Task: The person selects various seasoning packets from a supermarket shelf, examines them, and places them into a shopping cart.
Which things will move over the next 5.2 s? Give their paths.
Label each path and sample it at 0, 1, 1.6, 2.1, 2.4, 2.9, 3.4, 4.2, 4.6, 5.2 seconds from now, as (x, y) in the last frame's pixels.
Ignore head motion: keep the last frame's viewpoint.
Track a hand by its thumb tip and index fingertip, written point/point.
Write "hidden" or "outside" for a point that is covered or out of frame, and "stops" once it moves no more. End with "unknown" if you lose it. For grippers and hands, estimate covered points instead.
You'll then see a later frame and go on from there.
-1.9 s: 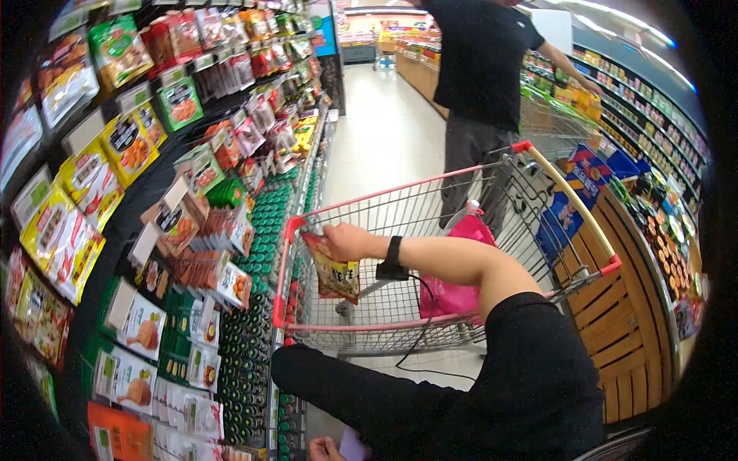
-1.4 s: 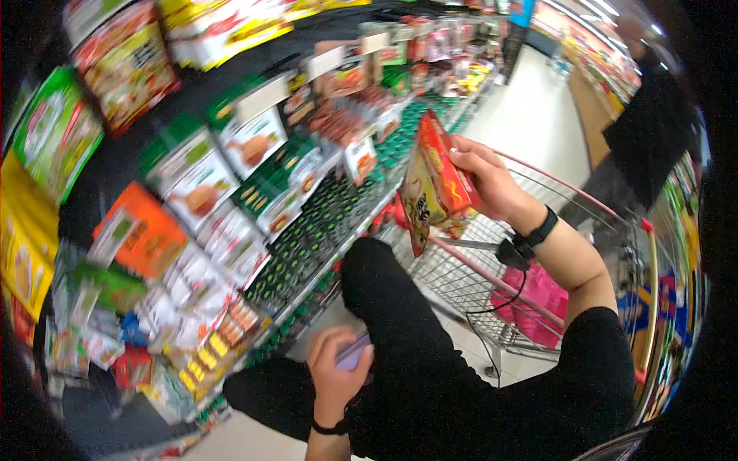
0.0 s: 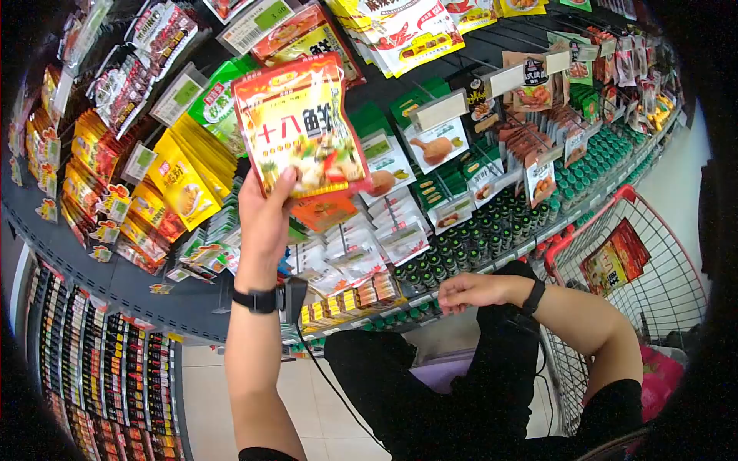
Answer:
red and yellow seasoning packet: (301, 129) (303, 77) (303, 73) (312, 62) stops
red and yellow seasoning packet: (607, 266) (607, 266) (607, 266) (607, 266) (607, 266) (607, 266) (609, 266) (618, 259) (482, 332) (410, 312)
left hand: (292, 171)/(284, 154) (298, 107)/(293, 98) (295, 100)/(284, 94) (373, 245)/(363, 219) (415, 311)/(418, 318) (414, 326)/(419, 336) (425, 327)/(427, 334) (428, 329)/(427, 336) (441, 343)/(458, 346) (392, 344)/(410, 329)
right hand: (442, 302)/(444, 309) (446, 306)/(447, 309) (447, 310)/(453, 308) (451, 306)/(458, 305) (452, 277)/(450, 276) (597, 212)/(598, 212) (620, 270)/(634, 256) (627, 254)/(631, 250) (506, 349)/(504, 334) (447, 284)/(434, 266)

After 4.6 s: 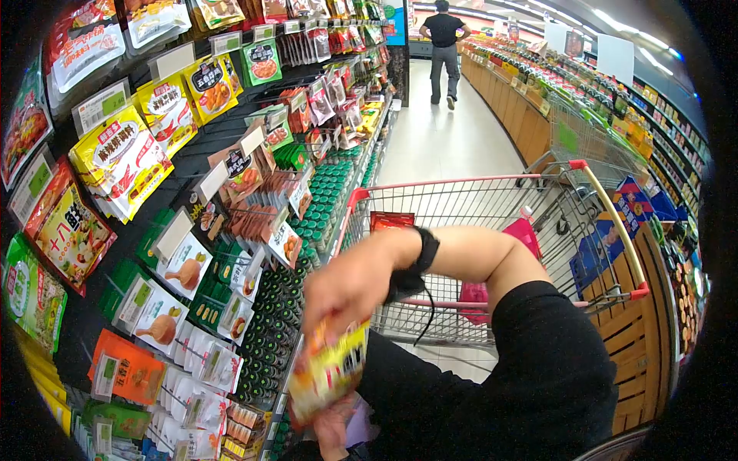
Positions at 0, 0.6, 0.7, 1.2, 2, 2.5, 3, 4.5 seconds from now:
red and yellow seasoning packet: (329, 369) (276, 409) (266, 413) (250, 406) (260, 400) (235, 363) (113, 332) (66, 238)
left hand: (318, 405)/(332, 396) (290, 440)/(289, 420) (291, 435)/(280, 419) (285, 418)/(269, 422) (296, 409)/(285, 404) (261, 384)/(249, 378) (149, 368)/(144, 361) (79, 271)/(83, 270)
right hand: (335, 350)/(327, 346) (265, 361)/(245, 356) (264, 358)/(257, 363) (273, 367)/(264, 347) (297, 394)/(275, 390) (269, 366)/(253, 361) (263, 347)/(269, 354) (284, 367)/(285, 364)

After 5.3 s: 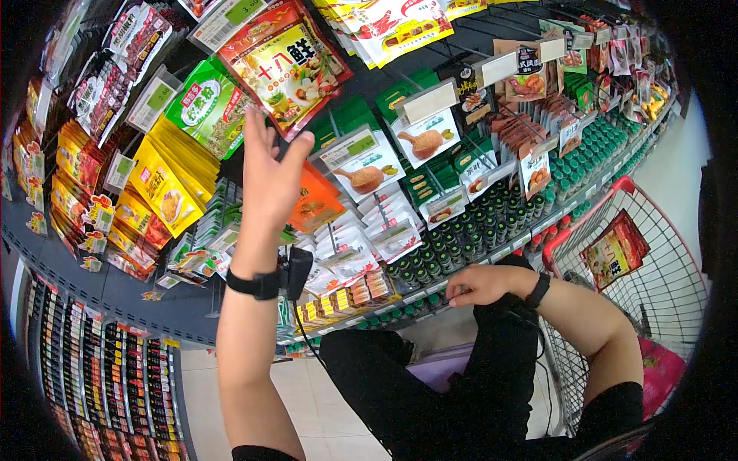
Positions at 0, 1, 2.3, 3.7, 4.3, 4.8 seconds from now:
red and yellow seasoning packet: (610, 256) (610, 256) (610, 256) (606, 256) (610, 254) (623, 245)
left hand: (305, 131)/(266, 105) (306, 443)/(373, 420) (364, 343)/(373, 348) (382, 350)/(386, 357) (383, 349)/(386, 356) (398, 352)/(399, 353)
right hand: (453, 306)/(453, 299) (447, 299)/(447, 297) (623, 249)/(632, 243) (624, 246)/(628, 241) (625, 250)/(624, 246) (648, 230)/(648, 229)

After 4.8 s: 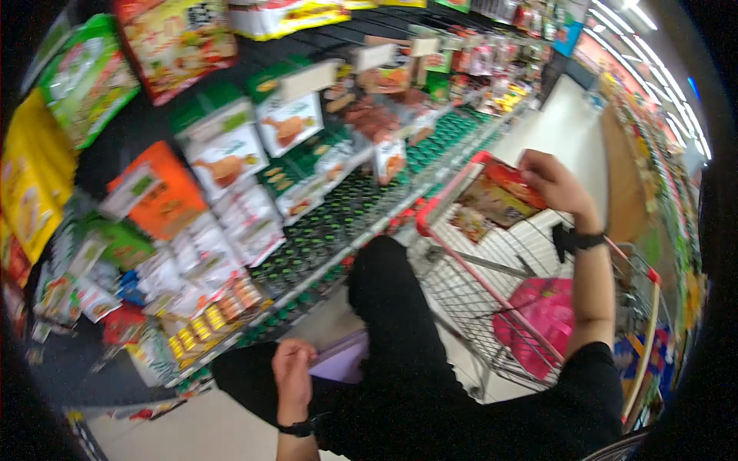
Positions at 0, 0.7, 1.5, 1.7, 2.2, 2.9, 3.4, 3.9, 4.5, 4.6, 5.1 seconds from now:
red and yellow seasoning packet: (503, 192) (301, 331) (161, 85) (150, 69) (162, 48) (173, 58) (168, 53) (176, 48) (189, 38) stops
left hand: (306, 349)/(307, 351) (321, 365)/(309, 335) (160, 124)/(171, 99) (157, 93)/(165, 75) (170, 54)/(190, 44) (184, 54)/(208, 48) (178, 50)/(206, 44) (190, 54)/(211, 43) (207, 72)/(250, 59) (215, 91)/(266, 75) (249, 330)/(265, 350)
right hand: (525, 177)/(524, 176) (329, 272)/(320, 268) (346, 284)/(335, 269) (347, 286)/(337, 275) (349, 289)/(339, 277) (348, 286)/(338, 275) (349, 287)/(343, 276) (350, 288)/(339, 276) (348, 286)/(338, 274) (348, 284)/(339, 273) (332, 265)/(332, 262)

